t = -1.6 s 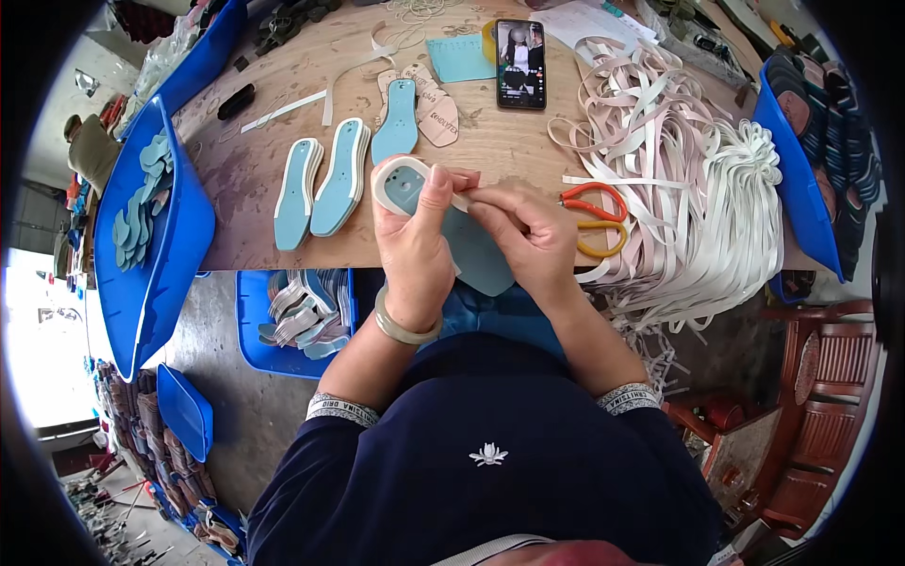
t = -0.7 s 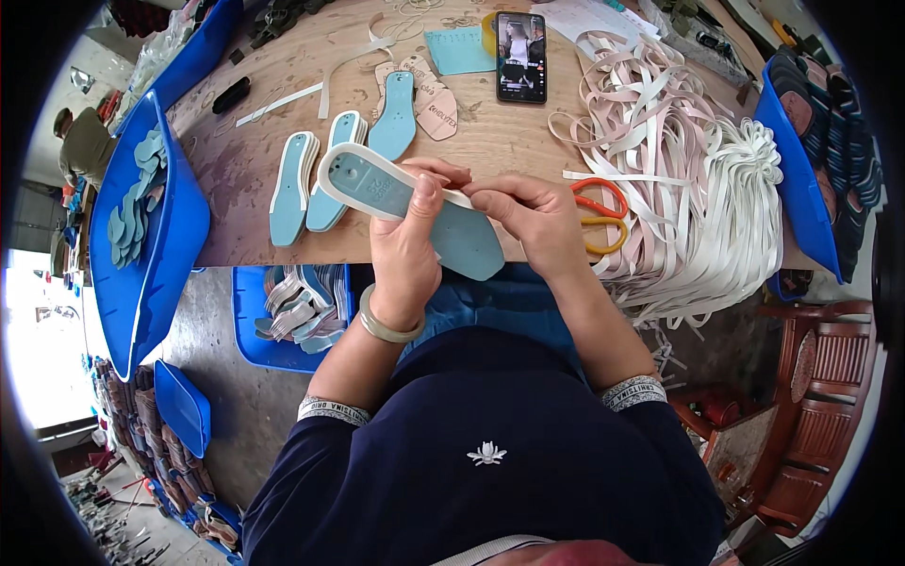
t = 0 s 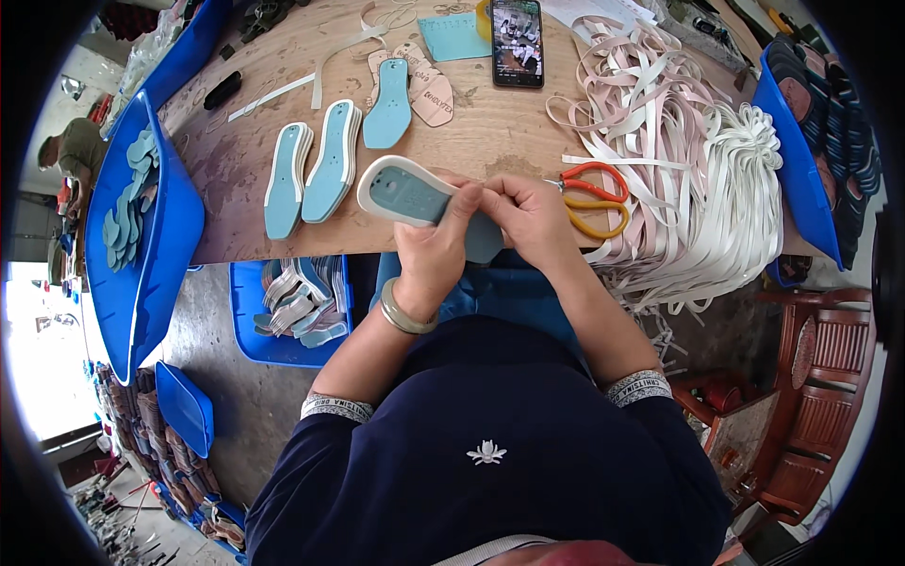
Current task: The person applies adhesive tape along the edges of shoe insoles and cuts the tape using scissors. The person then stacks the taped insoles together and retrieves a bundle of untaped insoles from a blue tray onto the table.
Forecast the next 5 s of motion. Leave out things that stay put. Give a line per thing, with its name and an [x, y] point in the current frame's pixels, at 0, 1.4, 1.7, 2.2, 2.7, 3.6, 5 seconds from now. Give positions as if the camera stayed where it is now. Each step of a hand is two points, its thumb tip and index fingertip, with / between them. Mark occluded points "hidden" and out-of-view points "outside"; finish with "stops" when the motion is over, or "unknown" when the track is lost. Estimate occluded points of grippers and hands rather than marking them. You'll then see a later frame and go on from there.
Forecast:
blue insole with white taped edge: [430, 204] [365, 155] [372, 181] [425, 216] [395, 165] [272, 167] [276, 178]
scissors with red and yellow handles: [580, 195] [547, 208] [539, 267] [510, 247] [578, 167] [587, 165] [587, 165]
short white tape piece: hidden [440, 128] [440, 143] [475, 164] [516, 154] [488, 174] [454, 204]
left hand: [470, 187]/[467, 185] [396, 133]/[406, 127] [419, 153]/[415, 142] [454, 175]/[451, 169] [430, 163]/[439, 161] [296, 143]/[264, 113] [316, 92]/[300, 91]
right hand: [473, 199]/[469, 204] [598, 234]/[561, 187] [538, 342]/[513, 256] [486, 299]/[493, 230] [586, 184]/[593, 156] [488, 168]/[487, 167] [485, 210]/[486, 206]

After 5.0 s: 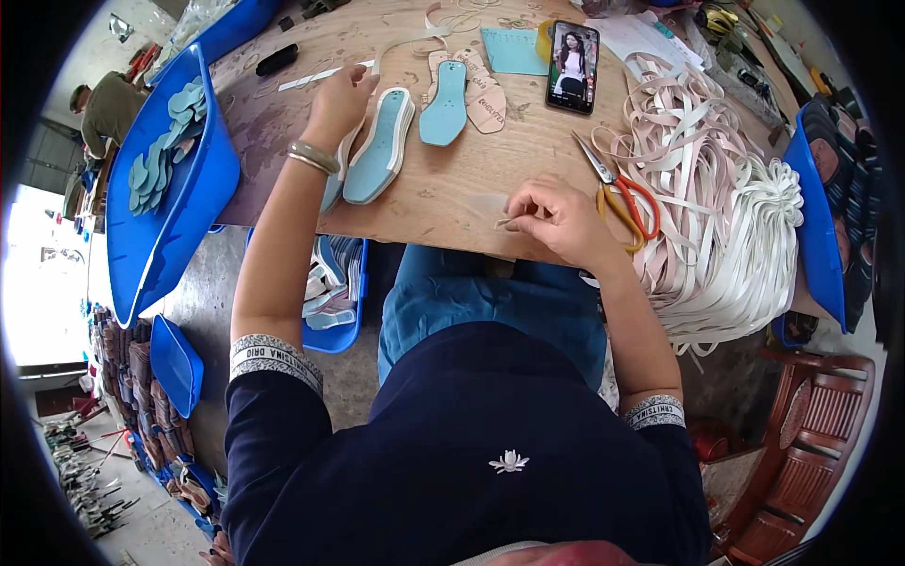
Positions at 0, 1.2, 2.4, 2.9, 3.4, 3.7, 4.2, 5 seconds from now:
long pink and white tape strip: [393, 45] [483, 141] [571, 215] [437, 7] [335, 54] [379, 127] [504, 229] [497, 228]
white tape strip with pink back: [314, 78] [314, 78] [380, 34] [362, 62] [376, 50] [383, 44] stops
short white tape piece: [495, 209] [504, 53] [489, 210] hidden hidden hidden hidden hidden
left hand: [375, 79]/[358, 75] [479, 47]/[514, 77] [374, 30]/[373, 29] outside [286, 20]/[308, 8] [273, 63]/[288, 52] [526, 182]/[523, 227] [494, 196]/[521, 227]
right hand: [522, 221]/[524, 217] [519, 79]/[518, 62] [635, 192]/[629, 175] outside [344, 100]/[330, 103] [450, 187]/[431, 200] [579, 178]/[567, 166] [561, 176]/[568, 177]

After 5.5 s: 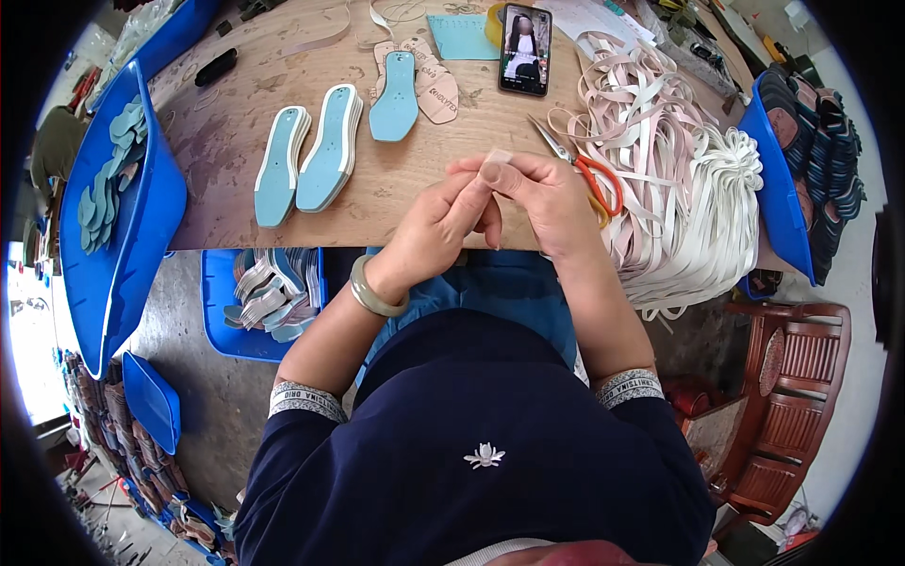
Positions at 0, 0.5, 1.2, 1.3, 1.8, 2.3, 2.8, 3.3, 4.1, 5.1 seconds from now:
blue insole: [396, 96] [396, 96] [396, 96] [396, 96] [396, 96] [396, 96] [396, 96] [395, 99] [428, 140] [478, 160]
long pink and white tape strip: [492, 170] [542, 145] [530, 184] [523, 178] [507, 190] [526, 193] [526, 247] [540, 238] [497, 194] [522, 183]
left hand: [487, 177]/[515, 191] [498, 211]/[515, 238] [466, 282]/[459, 322] [472, 270]/[466, 308] [471, 240]/[462, 261] [466, 258]/[444, 260] [397, 127]/[406, 141] [374, 99]/[364, 96] [441, 153]/[403, 120] [463, 140]/[475, 127]
right hand: [489, 163]/[471, 171] [589, 79]/[570, 74] [605, 77]/[591, 73] [592, 77]/[578, 74] [568, 79]/[546, 74] [481, 264]/[453, 227] [498, 227]/[489, 215] [515, 199]/[511, 195] [452, 159]/[445, 159] [525, 144]/[518, 135]

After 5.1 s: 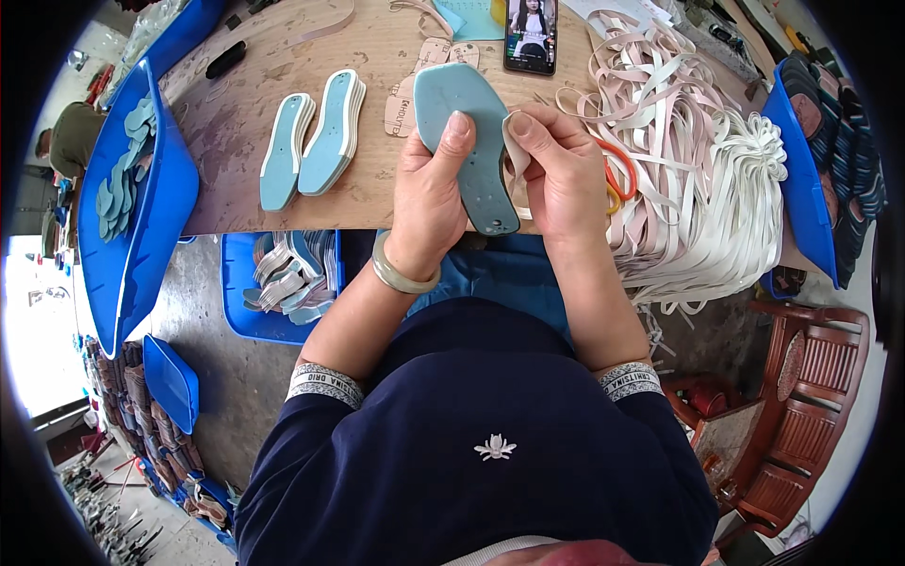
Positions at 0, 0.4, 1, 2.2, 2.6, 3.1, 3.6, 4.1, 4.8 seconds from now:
blue insole: [470, 144] [476, 164] [441, 155] [426, 139] [398, 150] [384, 149] [421, 179] [452, 206] [465, 200]
long pink and white tape strip: [515, 167] [518, 211] [473, 148] [468, 167] [465, 185] [465, 197] [518, 155] [523, 149] [455, 118]
left hand: [451, 124]/[468, 110] [474, 159]/[480, 129] [406, 114]/[453, 84] [445, 124]/[462, 114] [409, 128]/[423, 92] [395, 135]/[414, 88] [470, 165]/[468, 135] [517, 190]/[502, 198] [463, 133]/[485, 137]
right hand: [516, 126]/[510, 117] [505, 158]/[501, 155] [486, 143]/[477, 143] [483, 161]/[474, 154] [481, 202]/[478, 183] [468, 206]/[468, 206] [490, 153]/[490, 148] [565, 124]/[556, 103] [506, 157]/[499, 149]

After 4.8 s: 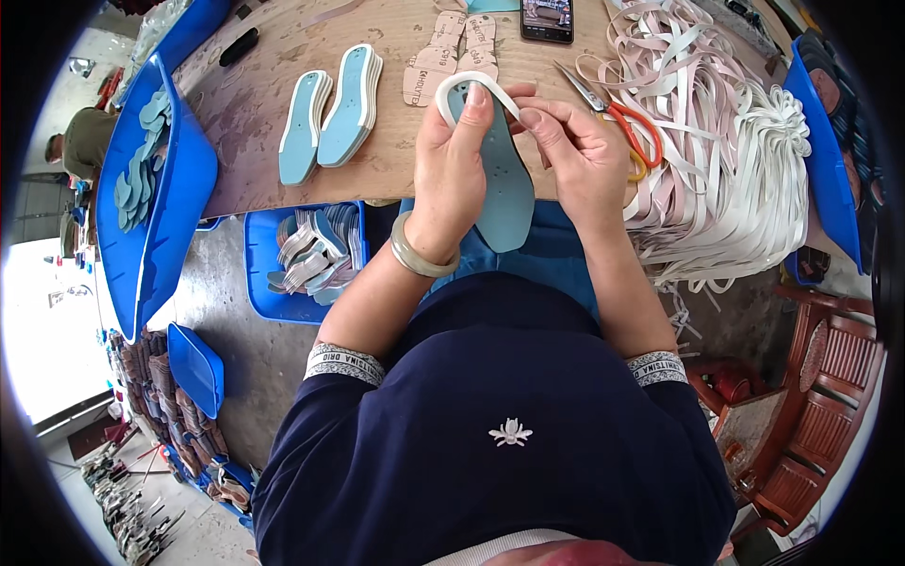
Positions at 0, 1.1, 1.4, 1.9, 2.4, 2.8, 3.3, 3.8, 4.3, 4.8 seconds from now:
blue insole: [488, 160] [470, 158] [474, 156] [463, 140] [464, 133] [497, 131] [492, 120] [500, 178] [524, 192] [486, 111]
long pink and white tape strip: [474, 78] [411, 75] [422, 73] [391, 63] [396, 58] [460, 36] [451, 27] [495, 53] [550, 94] [512, 35]
left hand: [483, 91]/[506, 96] [450, 87]/[458, 92] [475, 96]/[489, 92] [486, 108]/[507, 114] [492, 102]/[514, 119] [521, 105]/[529, 118] [463, 62]/[518, 89] [488, 82]/[527, 129] [539, 176]/[572, 237] [505, 159]/[458, 97]
right hand: [528, 115]/[521, 108] [520, 151]/[514, 142] [514, 155]/[507, 147] [538, 138]/[526, 141] [527, 141]/[521, 152] [536, 130]/[524, 164] [529, 144]/[513, 166] [506, 101]/[476, 109] [584, 70]/[518, 61] [567, 39]/[523, 30]

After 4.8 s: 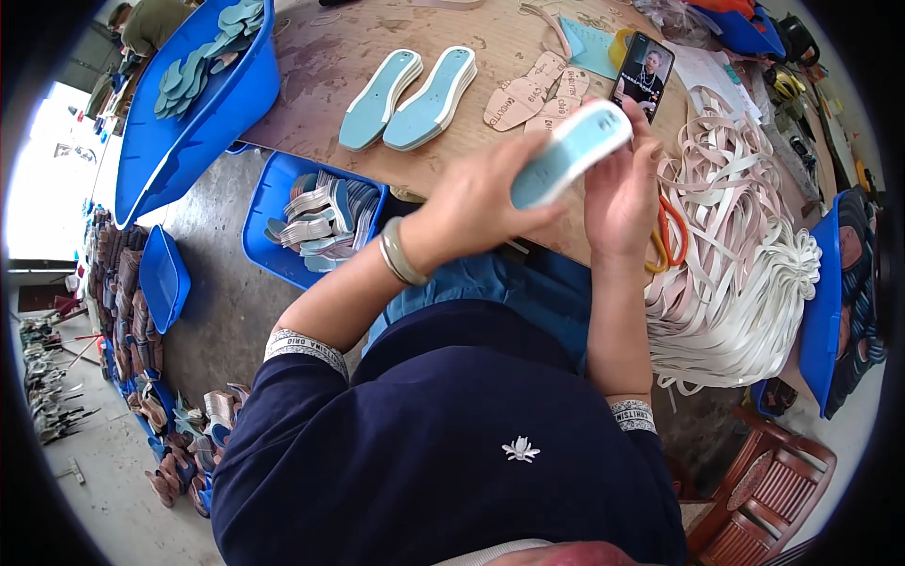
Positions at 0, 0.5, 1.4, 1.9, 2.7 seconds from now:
blue insole: [563, 163] [439, 88] [440, 86] [426, 84] [530, 88]
long pink and white tape strip: [612, 108] [459, 47] [462, 44] [451, 42] [564, 49]
left hand: [558, 211]/[541, 139] [455, 106]/[417, 80] [456, 113]/[425, 70] [445, 117]/[415, 69] [562, 200]/[590, 159]
right hand: [658, 133]/[623, 107] [618, 183]/[603, 174] [605, 207]/[599, 195] [606, 209]/[601, 198] [596, 209]/[591, 198]

